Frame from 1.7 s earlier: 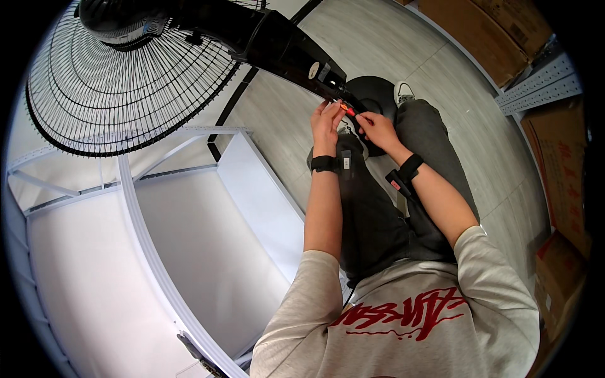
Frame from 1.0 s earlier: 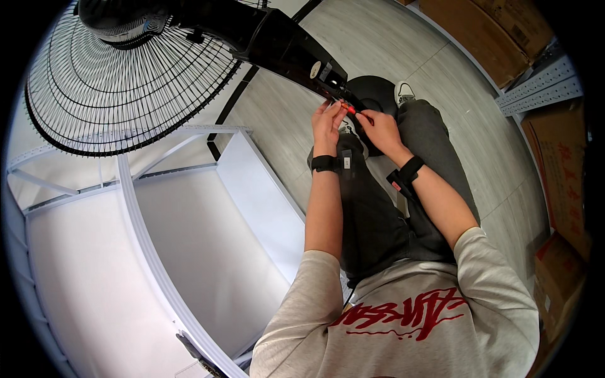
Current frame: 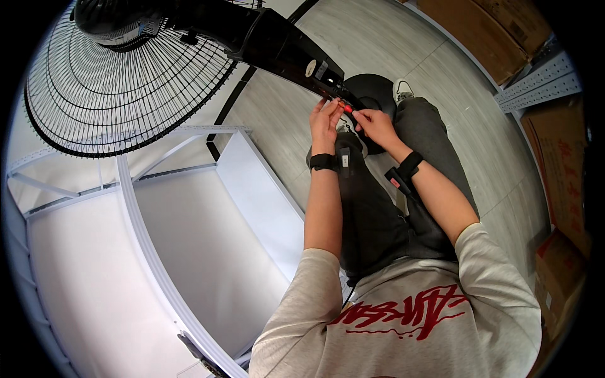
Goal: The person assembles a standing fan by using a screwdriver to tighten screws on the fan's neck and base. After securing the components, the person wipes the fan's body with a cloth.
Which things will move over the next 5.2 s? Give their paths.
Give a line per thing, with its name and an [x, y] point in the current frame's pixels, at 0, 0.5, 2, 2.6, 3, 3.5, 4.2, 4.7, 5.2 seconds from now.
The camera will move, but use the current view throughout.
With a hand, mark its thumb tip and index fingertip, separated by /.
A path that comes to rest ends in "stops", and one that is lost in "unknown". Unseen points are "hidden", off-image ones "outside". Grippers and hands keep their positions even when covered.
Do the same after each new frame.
red and black screwdriver: [350, 110] [350, 110] [352, 108] [350, 108] [349, 110] [349, 107] [350, 106] [354, 101] [359, 87]
left hand: [334, 100]/[329, 96] [334, 102]/[331, 97] [333, 101]/[325, 93] [332, 100]/[329, 94] [333, 99]/[330, 94] [333, 98]/[330, 94] [334, 96]/[325, 92] [332, 81]/[321, 74] [336, 77]/[321, 69]
right hand: [355, 114]/[355, 116] [357, 114]/[359, 112] [357, 112]/[357, 114] [356, 113]/[355, 112] [356, 114]/[356, 114] [356, 111]/[357, 108] [355, 110]/[354, 110] [355, 104]/[360, 100] [362, 90]/[363, 91]

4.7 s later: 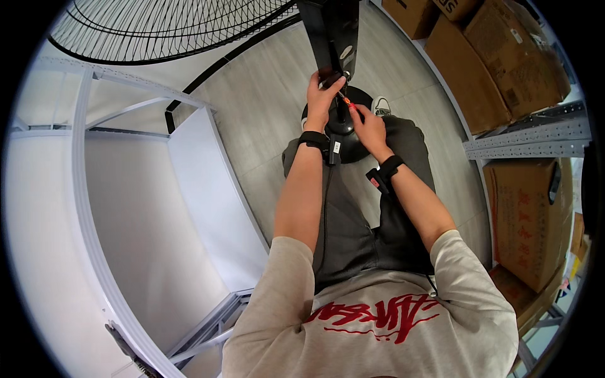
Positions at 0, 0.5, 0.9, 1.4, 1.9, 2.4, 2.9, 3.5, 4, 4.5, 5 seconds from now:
red and black screwdriver: [351, 106] [358, 96] [350, 95] [359, 97] [360, 97] [359, 97] [357, 98] [371, 99] [374, 78] [363, 75] [362, 75]
left hand: [343, 80]/[331, 70] [346, 78]/[331, 66] [331, 92]/[322, 77] [345, 89]/[343, 84] [345, 88]/[342, 84] [343, 87]/[341, 84] [344, 88]/[341, 84] [345, 81]/[315, 64] [347, 66]/[313, 39] [351, 65]/[316, 49] [350, 64]/[318, 50]
right hand: [352, 109]/[355, 107] [361, 99]/[359, 101] [357, 97]/[355, 105] [361, 104]/[365, 96] [364, 102]/[366, 101] [366, 100]/[364, 102] [363, 100]/[364, 102] [376, 103]/[376, 102] [382, 86]/[384, 81] [370, 85]/[374, 75] [369, 80]/[369, 81]

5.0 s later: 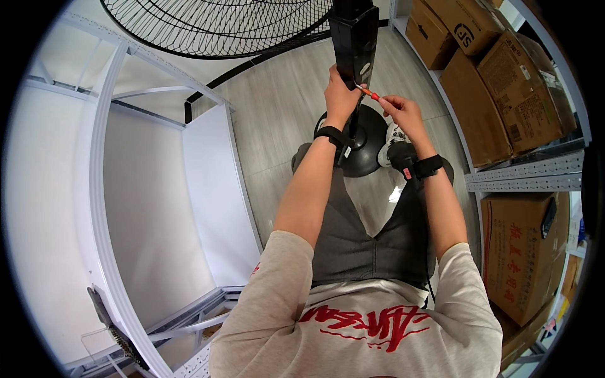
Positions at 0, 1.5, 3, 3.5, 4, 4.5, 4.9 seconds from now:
red and black screwdriver: [375, 96] [378, 78] [383, 81] stops
left hand: [366, 85]/[340, 68] [369, 59]/[337, 41] [371, 63]/[339, 44] stops
right hand: [381, 101]/[381, 102] [383, 86]/[389, 81] [388, 90]/[392, 82] [392, 86]/[395, 77] stops

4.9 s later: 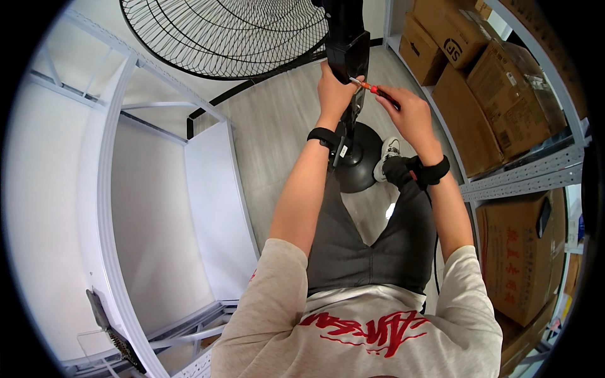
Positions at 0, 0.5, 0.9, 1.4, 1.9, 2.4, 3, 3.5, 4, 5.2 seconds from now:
red and black screwdriver: [374, 90] [397, 56] [380, 49] [382, 47] [379, 47] [379, 46] [384, 47] [400, 40] [389, 46] [382, 45]
left hand: [363, 79]/[334, 62] [365, 42]/[336, 30] [362, 43]/[339, 35] [363, 43]/[340, 33] [366, 41]/[336, 37] [367, 41]/[339, 36] [366, 43]/[341, 34] [368, 41]/[333, 28] [363, 42]/[334, 26] [362, 45]/[334, 29]
right hand: [381, 98]/[383, 89] [407, 67]/[408, 54] [392, 61]/[391, 48] [390, 56]/[390, 44] [385, 46]/[386, 49] [383, 48]/[387, 45] [392, 54]/[392, 50] [408, 49]/[409, 40] [396, 54]/[396, 44] [390, 53]/[390, 45]

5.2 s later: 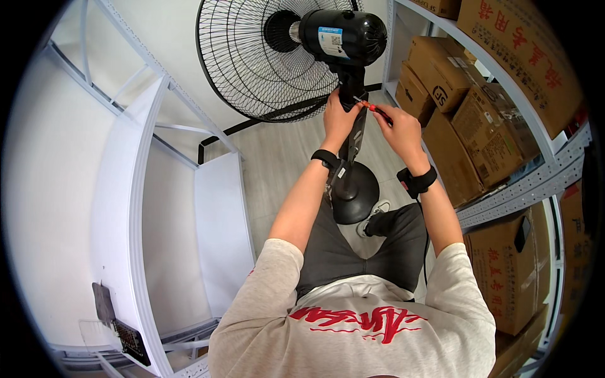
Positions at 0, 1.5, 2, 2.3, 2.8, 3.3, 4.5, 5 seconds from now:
red and black screwdriver: [373, 108] [383, 100] [383, 98] [382, 97] [382, 98] [390, 102] [366, 129] [365, 137]
left hand: [360, 104]/[341, 90] [365, 96]/[341, 85] [365, 96]/[342, 85] [364, 95]/[342, 84] [365, 96]/[342, 85] [365, 96]/[343, 84] [342, 108]/[348, 108] [337, 115]/[346, 115]
right hand: [378, 114]/[380, 107] [389, 106]/[390, 100] [390, 106]/[390, 97] [388, 104]/[388, 97] [387, 104]/[387, 98] [394, 108]/[396, 100] [370, 137]/[371, 131] [368, 145]/[368, 138]

